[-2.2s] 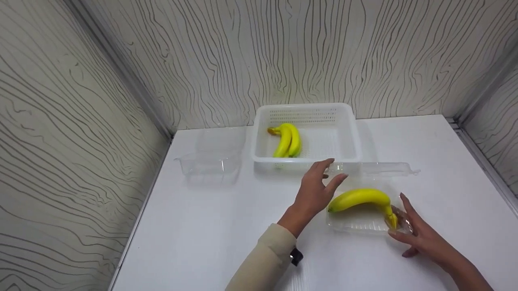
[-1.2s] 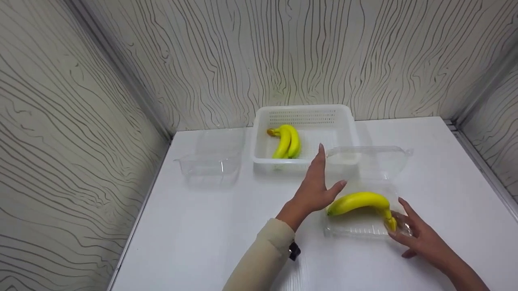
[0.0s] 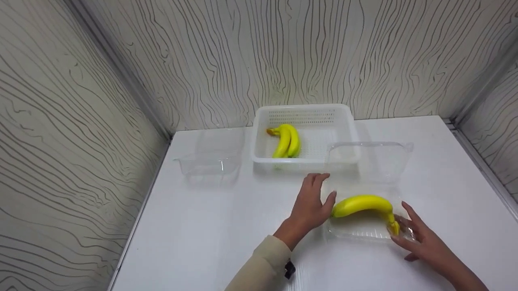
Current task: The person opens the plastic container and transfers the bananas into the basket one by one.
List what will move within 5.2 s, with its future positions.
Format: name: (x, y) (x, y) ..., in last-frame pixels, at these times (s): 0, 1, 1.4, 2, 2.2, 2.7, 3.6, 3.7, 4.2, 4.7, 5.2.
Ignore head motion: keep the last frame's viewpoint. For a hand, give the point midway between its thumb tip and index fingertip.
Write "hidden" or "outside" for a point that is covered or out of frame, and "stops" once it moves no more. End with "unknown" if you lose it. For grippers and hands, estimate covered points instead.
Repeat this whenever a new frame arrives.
left hand: (339, 191) (367, 212) (368, 214) (367, 215) (367, 214) (367, 215) (367, 214) (367, 214) (365, 216) (365, 212) (366, 208)

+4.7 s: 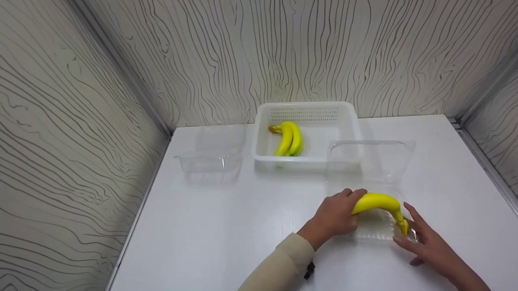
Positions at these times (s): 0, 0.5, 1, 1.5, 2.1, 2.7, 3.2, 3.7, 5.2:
clear plastic clamshell container: (372, 192) (375, 192) (376, 193) (382, 195) stops
yellow banana bunch: (375, 200) (377, 197) (377, 192) (366, 188) (342, 178) (322, 154) (312, 131) (314, 112) (316, 126)
left hand: (367, 212) (369, 208) (369, 203) (358, 200) (338, 192) (319, 171) (311, 151) (313, 135) (314, 143)
right hand: (406, 224) (409, 225) (410, 225) (415, 226) stops

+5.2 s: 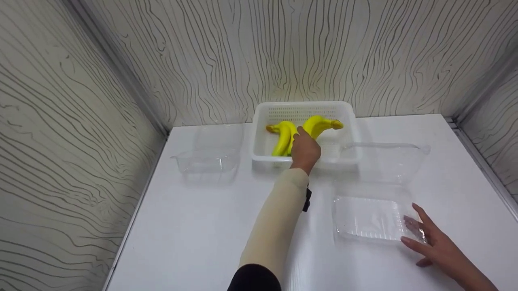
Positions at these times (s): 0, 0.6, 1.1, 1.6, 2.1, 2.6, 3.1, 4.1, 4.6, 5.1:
clear plastic clamshell container: (380, 194) (380, 195) (380, 195) (380, 195) (380, 195) (379, 195) (380, 195) (375, 194) (378, 194) (391, 202)
yellow banana bunch: (315, 125) (317, 132) (317, 134) stops
left hand: (312, 142) (316, 147) (318, 150) (318, 152) (317, 149) (314, 154) (302, 172) (317, 184) (340, 200) (355, 204)
right hand: (413, 226) (413, 226) (413, 226) (413, 226) (414, 226) (413, 226) (413, 226) (409, 223) (411, 223) (423, 221)

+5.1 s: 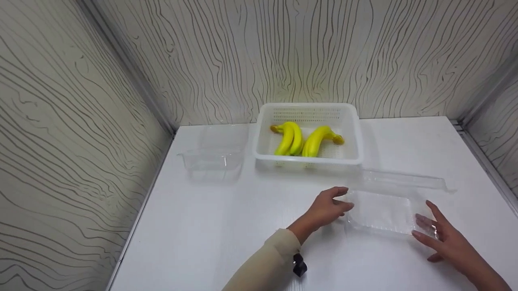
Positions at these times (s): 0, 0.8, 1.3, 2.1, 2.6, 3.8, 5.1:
clear plastic clamshell container: (393, 202) (407, 201) (409, 189) (406, 178) (404, 168) (400, 155) hidden
left hand: (357, 204) (371, 187) (372, 185) (375, 188) (377, 187) (382, 179) unknown
right hand: (425, 222) (438, 222) (440, 221) (444, 210) (447, 201) (446, 191) unknown

